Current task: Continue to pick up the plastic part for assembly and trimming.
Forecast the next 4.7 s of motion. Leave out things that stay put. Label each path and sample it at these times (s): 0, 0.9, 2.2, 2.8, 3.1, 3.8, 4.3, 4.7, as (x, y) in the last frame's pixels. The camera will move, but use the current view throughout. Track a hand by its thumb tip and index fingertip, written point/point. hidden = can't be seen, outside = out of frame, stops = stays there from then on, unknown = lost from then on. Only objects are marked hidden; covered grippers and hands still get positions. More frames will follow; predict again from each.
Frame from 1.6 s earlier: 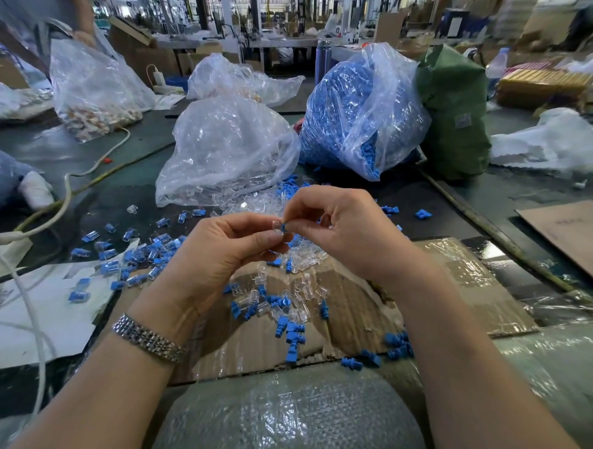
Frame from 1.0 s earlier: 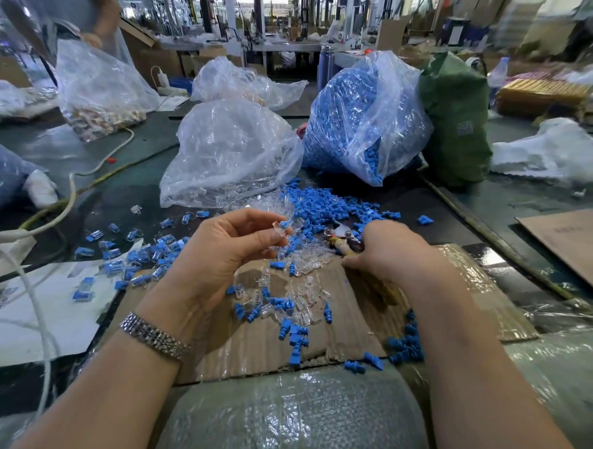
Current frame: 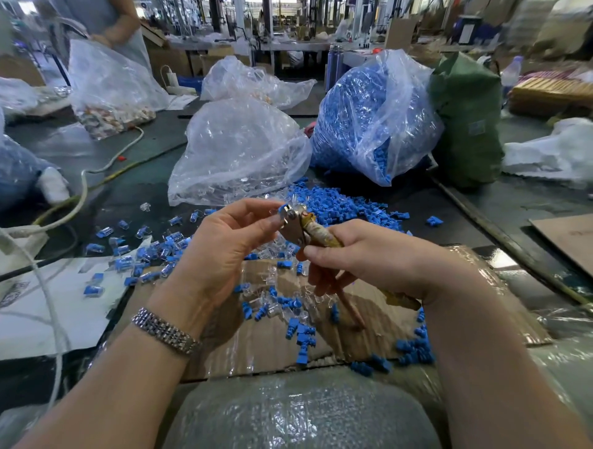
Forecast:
cutting pliers with taped handle: (321, 238) (354, 239) hidden hidden hidden (361, 259) (362, 219) (323, 234)
small blue and clear plastic part: hidden hidden hidden (295, 226) (294, 228) (290, 226) (279, 211) (277, 206)
left hand: (279, 223)/(284, 208) (217, 237)/(224, 232) (290, 254)/(298, 251) (284, 240)/(288, 228) (287, 245)/(295, 228) (284, 238)/(293, 223) (271, 224)/(278, 212) (274, 220)/(278, 205)
right hand: (303, 250)/(312, 267) (353, 250)/(369, 243) (303, 230)/(316, 226) (305, 225)/(300, 218) (302, 227)/(296, 218) (340, 234)/(363, 217) (352, 232)/(375, 245) (308, 251)/(310, 266)

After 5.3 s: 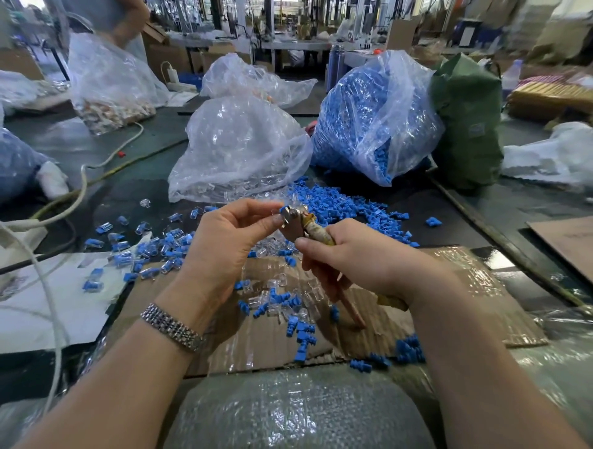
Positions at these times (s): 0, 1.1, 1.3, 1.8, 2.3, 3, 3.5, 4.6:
cutting pliers with taped handle: (318, 235) (386, 257) (386, 257) (386, 257) hidden hidden (362, 263) (320, 233)
small blue and clear plastic part: hidden hidden hidden (302, 222) (291, 225) (289, 223) (286, 219) (284, 210)
left hand: (283, 220)/(285, 206) (294, 279)/(283, 272) (290, 282)/(284, 274) (281, 240)/(284, 228) (284, 235)/(287, 225) (281, 231)/(288, 220) (278, 231)/(286, 217) (281, 220)/(282, 206)
right hand: (295, 238)/(310, 270) (278, 258)/(282, 247) (289, 247)/(292, 242) (304, 218)/(307, 222) (296, 225)/(294, 223) (296, 224)/(294, 224) (334, 242)/(371, 233) (300, 246)/(310, 265)

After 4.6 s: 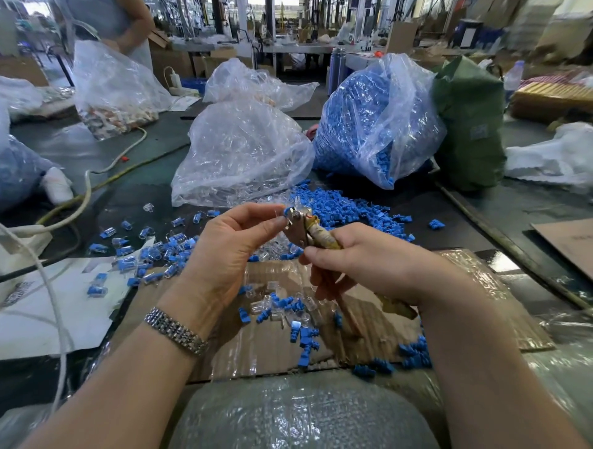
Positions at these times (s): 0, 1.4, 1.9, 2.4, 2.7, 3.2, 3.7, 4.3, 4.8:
cutting pliers with taped handle: (322, 238) (382, 277) (382, 277) (382, 277) (382, 277) (382, 277) (382, 277) (359, 252) (339, 239)
small blue and clear plastic part: (337, 319) (338, 324) (330, 288) (321, 253) (316, 232) (307, 232) (302, 235) (292, 225) (284, 209)
left hand: (283, 225)/(284, 210) (261, 250)/(265, 248) (313, 278)/(319, 263) (300, 255)/(298, 251) (302, 257)/(305, 245) (303, 243)/(312, 233) (298, 247)/(304, 236) (288, 236)/(295, 224) (280, 222)/(283, 208)
right hand: (302, 250)/(312, 269) (327, 321)/(351, 308) (325, 283)/(329, 282) (323, 242)/(326, 242) (319, 229)/(324, 227) (311, 234)/(312, 232) (308, 236)/(306, 235) (353, 262)/(382, 263) (320, 253)/(338, 268)

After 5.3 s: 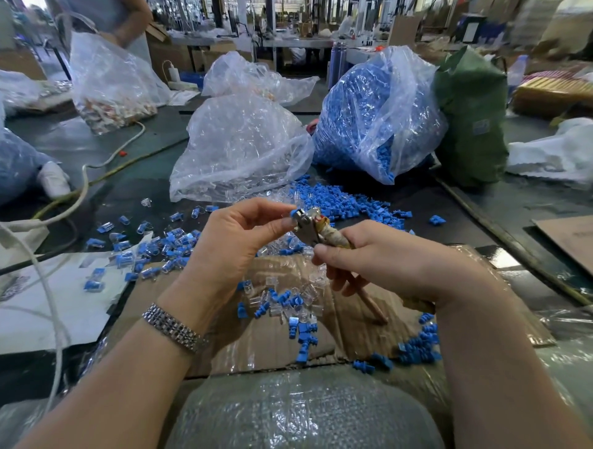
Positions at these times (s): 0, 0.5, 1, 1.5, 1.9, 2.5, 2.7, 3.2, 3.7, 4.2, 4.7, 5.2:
cutting pliers with taped handle: (334, 238) (331, 235) (356, 241) (399, 302) (399, 302) (399, 302) (399, 302) (399, 302) (399, 302) (399, 302) (362, 241) (336, 226)
small blue and clear plastic part: hidden hidden hidden hidden hidden hidden hidden (307, 258) (290, 235) (292, 234) (284, 225) (272, 202)
left hand: (294, 222)/(297, 209) (287, 225)/(288, 215) (224, 231)/(227, 225) (246, 249)/(254, 248) (263, 277)/(270, 263) (276, 276)/(285, 272) (280, 264)/(286, 259) (274, 249)/(283, 243) (278, 245)/(289, 237) (284, 245)/(292, 231) (276, 239)/(283, 226) (270, 216)/(272, 202)
right hand: (313, 247)/(323, 269) (310, 237)/(325, 262) (354, 252)/(371, 230) (300, 270)/(303, 261) (294, 296)/(292, 291) (333, 247)/(324, 250) (311, 275)/(310, 270) (305, 263)/(304, 261) (298, 235)/(298, 234) (305, 220)/(307, 216) (360, 251)/(384, 257) (325, 241)/(328, 255)

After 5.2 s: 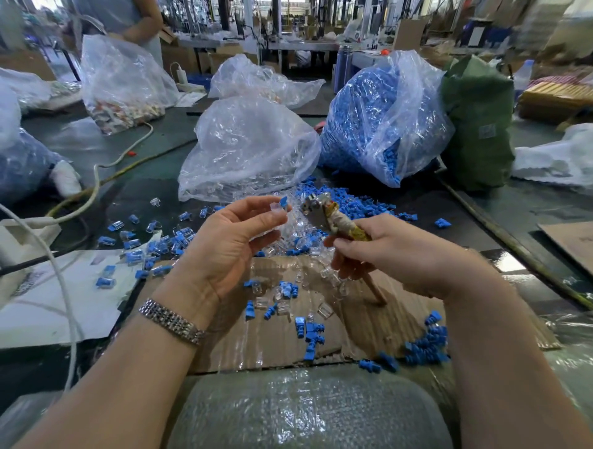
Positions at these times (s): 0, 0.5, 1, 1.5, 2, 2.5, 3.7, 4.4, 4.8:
cutting pliers with taped handle: (345, 227) (333, 235) (330, 233) (364, 247) (400, 257) (400, 257) (367, 250) (339, 234) (336, 238)
small blue and clear plastic part: (282, 203) (292, 209) (286, 207) hidden hidden hidden hidden hidden hidden
small blue and clear plastic part: hidden hidden (306, 293) (306, 293) (305, 298) (316, 228) (301, 232) (285, 206) (294, 213)
left hand: (279, 216)/(282, 202) (292, 218)/(292, 203) (283, 214)/(283, 203) (233, 233)/(240, 222) (308, 282)/(309, 274) (304, 253)/(301, 244) (302, 246)/(305, 229) (282, 221)/(286, 204) (295, 224)/(297, 209)
right hand: (333, 242)/(335, 255) (318, 248)/(332, 271) (314, 244)/(331, 263) (353, 258)/(380, 239) (306, 300)/(298, 289) (322, 232)/(317, 226) (362, 262)/(396, 262) (327, 251)/(328, 269) (320, 251)/(332, 274)

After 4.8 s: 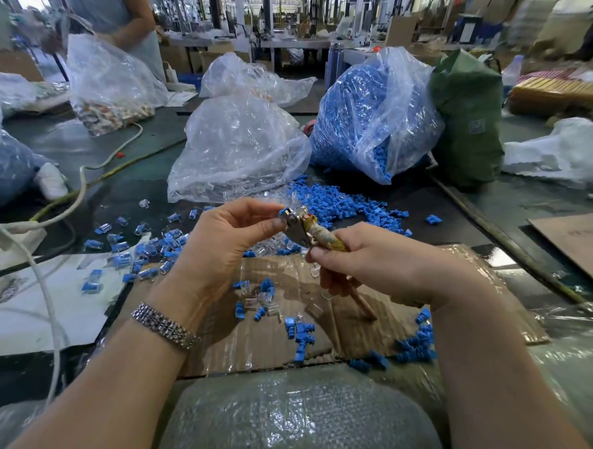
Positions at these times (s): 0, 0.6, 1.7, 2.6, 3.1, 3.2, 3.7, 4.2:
cutting pliers with taped handle: (323, 237) (335, 224) (383, 298) stops
small blue and clear plastic part: hidden hidden (299, 324) (312, 262) (300, 239) (299, 231) (296, 225) (294, 234)
left hand: (283, 224)/(285, 208) (268, 220)/(265, 208) (262, 248)/(264, 243) (277, 300)/(268, 292) (289, 256)/(278, 248) (294, 253)/(278, 241) (302, 247)/(285, 233) (298, 251)/(301, 231)
right hand: (309, 251)/(322, 273) (315, 238)/(337, 252) (299, 327)/(299, 311) (310, 263)/(306, 261) (303, 240)/(306, 237) (304, 229)/(306, 229) (302, 226)/(303, 225) (301, 234)/(301, 234)

